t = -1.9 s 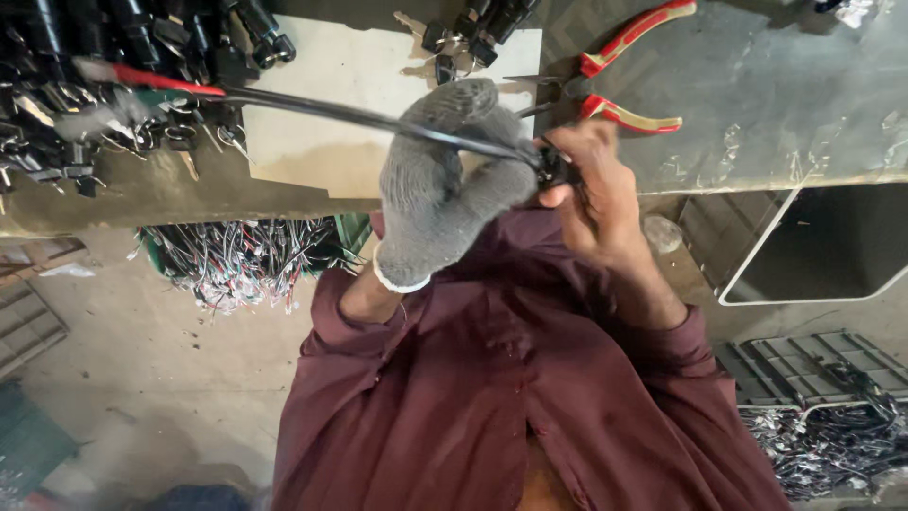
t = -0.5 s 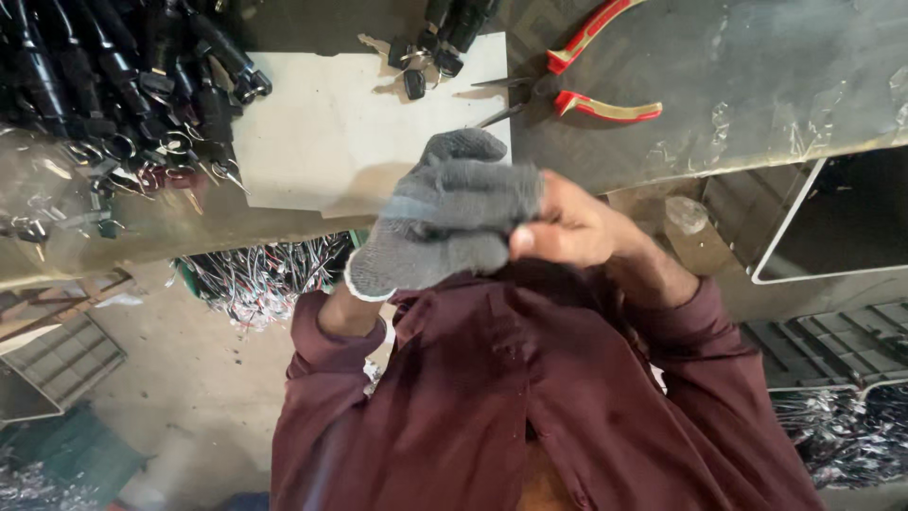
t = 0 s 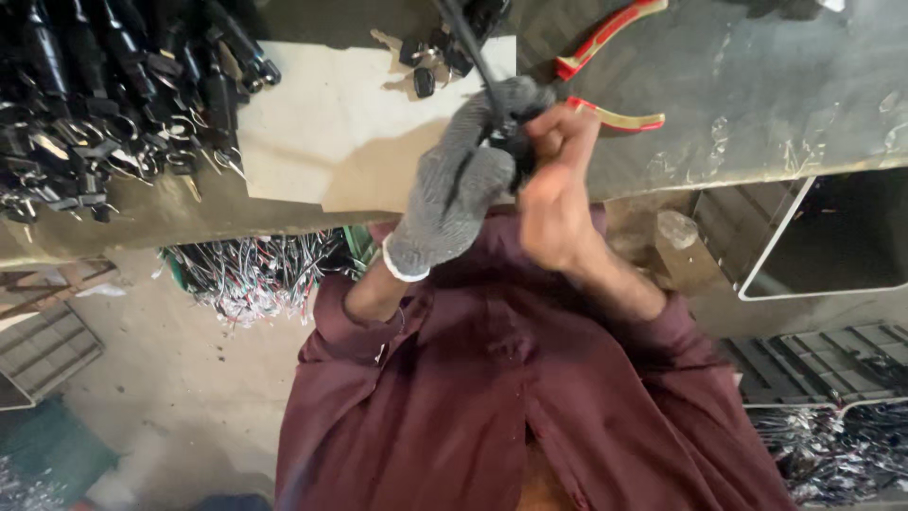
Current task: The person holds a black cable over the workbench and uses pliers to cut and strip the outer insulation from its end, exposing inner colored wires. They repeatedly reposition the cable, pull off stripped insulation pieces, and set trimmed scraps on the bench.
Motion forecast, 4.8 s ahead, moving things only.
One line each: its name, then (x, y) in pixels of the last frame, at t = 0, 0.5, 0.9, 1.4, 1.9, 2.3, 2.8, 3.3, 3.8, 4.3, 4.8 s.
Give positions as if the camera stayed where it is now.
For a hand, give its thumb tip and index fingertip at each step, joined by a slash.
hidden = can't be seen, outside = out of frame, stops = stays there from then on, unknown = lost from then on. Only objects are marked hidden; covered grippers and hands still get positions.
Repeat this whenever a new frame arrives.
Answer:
red and yellow pliers: (563, 88) (666, 91) (550, 183) (536, 180) (533, 183) (538, 148) (545, 90) (554, 77) stops
black cable with key switch: (471, 50) (566, 98) (600, 139) (560, 108) (564, 102) (599, 148) (220, 68) hidden hidden hidden hidden
black cable with key switch: hidden hidden hidden hidden hidden hidden hidden hidden (655, 91) (481, 192) (676, 328)
left hand: (491, 160)/(501, 110) (498, 204)/(515, 172) (469, 209)/(485, 192) (506, 216)/(468, 138) (481, 183)/(460, 140) (510, 249)/(507, 160) (280, 115)/(173, 42) (501, 150)/(440, 58) (482, 161)/(485, 112) (426, 184)/(475, 137) (635, 338)/(644, 310)
right hand: (513, 190)/(535, 117) (568, 141)/(602, 100) (503, 188)/(555, 168) (522, 184)/(533, 155) (518, 194)/(535, 160) (515, 179)/(539, 152) (515, 113)/(570, 44) (697, 42)/(695, 24) (637, 169)/(582, 186) (494, 198)/(504, 186) (777, 323)/(808, 275)

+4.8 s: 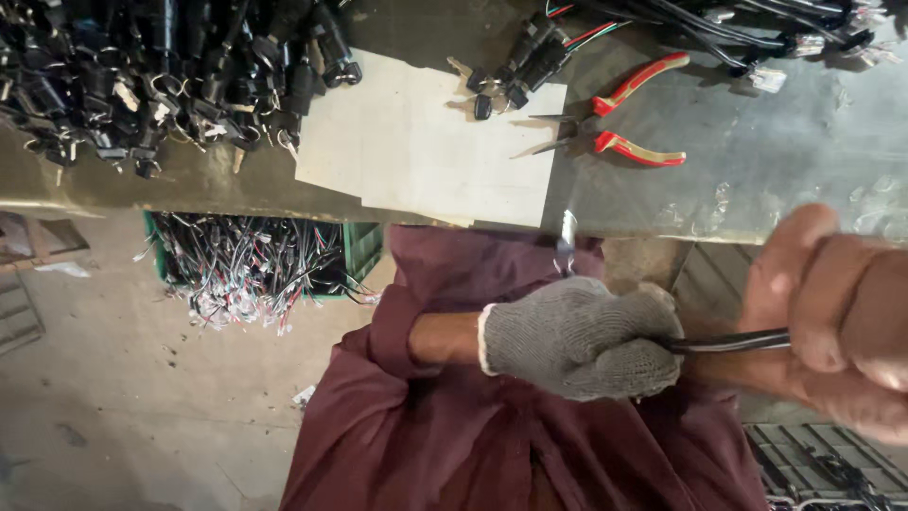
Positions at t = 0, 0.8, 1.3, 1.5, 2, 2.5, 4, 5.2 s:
red and yellow pliers: (594, 126) (594, 126) (594, 126) (594, 126) (594, 126) (594, 126) (570, 200) hidden
black cable with key switch: (695, 345) (451, 183) (462, 161) (468, 166) (513, 140) (523, 137) (599, 146) (637, 200)
left hand: (646, 364)/(654, 341) (539, 199)/(532, 170) (558, 221)/(549, 179) (555, 226)/(548, 185) (564, 250)/(573, 201) (556, 230)/(559, 214) (542, 252)/(529, 170) (541, 288)/(560, 205)
right hand: (800, 326)/(833, 279) (546, 203)/(587, 164) (565, 217)/(573, 181) (564, 226)/(573, 188) (565, 228)/(554, 224) (550, 256)/(519, 207) (542, 200)/(569, 182) (511, 218)/(551, 202)

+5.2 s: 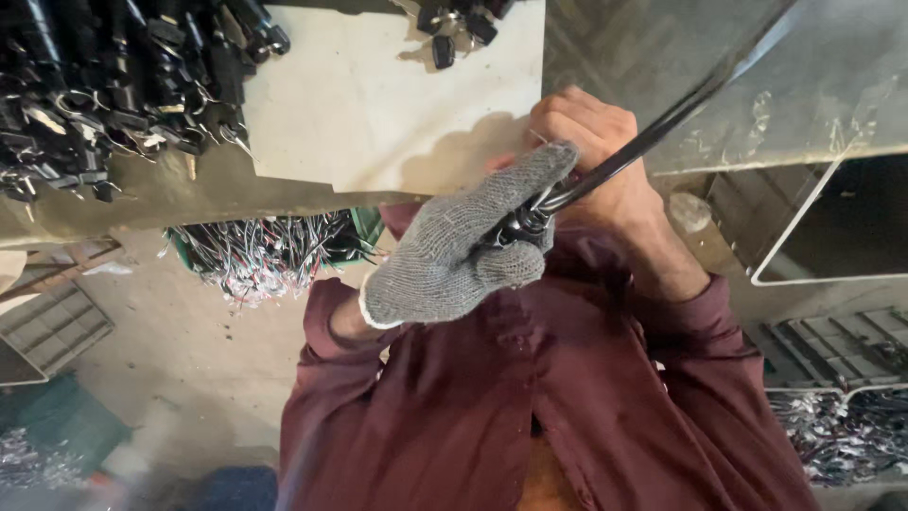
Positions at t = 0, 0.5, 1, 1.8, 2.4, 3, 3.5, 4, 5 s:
red and yellow pliers: hidden (579, 73) (592, 42) stops
black cable with key switch: (645, 142) (210, 46) hidden hidden hidden hidden hidden hidden hidden
black cable with key switch: hidden hidden hidden (492, 203) (690, 324) (437, 86) (393, 136) (397, 135) (396, 99)
left hand: (539, 264)/(551, 160) (272, 94)/(171, 14) (519, 105)/(429, 9) (422, 150)/(448, 96) (646, 330)/(664, 313) (471, 129)/(474, 88) (494, 169)/(486, 123) (529, 191)/(516, 138) (519, 169)/(503, 136)
right hand: (503, 171)/(546, 147) (555, 98)/(610, 19) outside (508, 222)/(512, 193) (747, 322)/(892, 242) (504, 192)/(532, 118) (538, 167)/(550, 114) (541, 177)/(544, 122) (526, 161)/(528, 112)

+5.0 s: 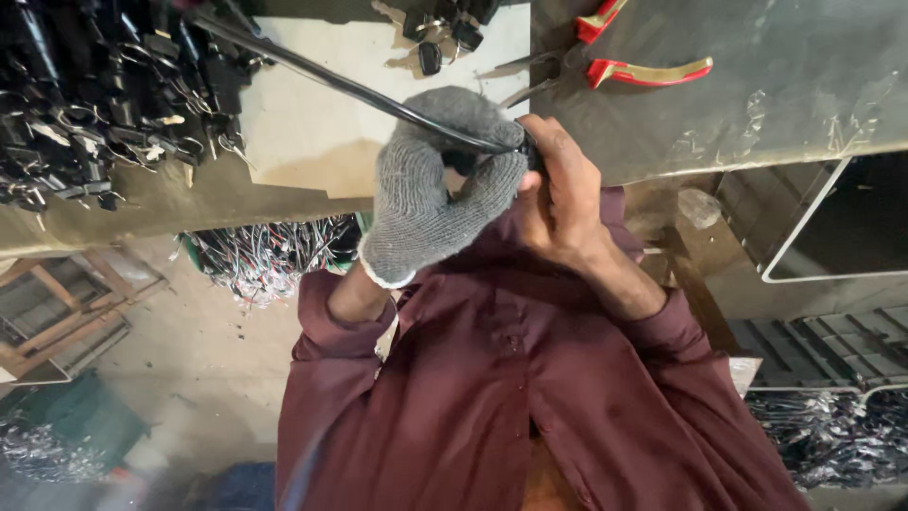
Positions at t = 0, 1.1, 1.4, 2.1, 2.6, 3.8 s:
red and yellow pliers: (586, 54) (586, 54) (586, 54) (581, 145) (573, 155) (571, 182)
black cable with key switch: (397, 111) (432, 167) (461, 30) (599, 99) (562, 96) (618, 118)
left hand: (514, 174)/(499, 143) (524, 227)/(523, 204) (493, 149)/(491, 89) (557, 232)/(516, 136) (539, 215)/(491, 116) (505, 238)/(519, 153)
right hand: (520, 167)/(522, 120) (528, 222)/(497, 185) (503, 199)/(540, 87) (554, 162)/(589, 133) (555, 154)/(579, 128) (522, 198)/(547, 140)

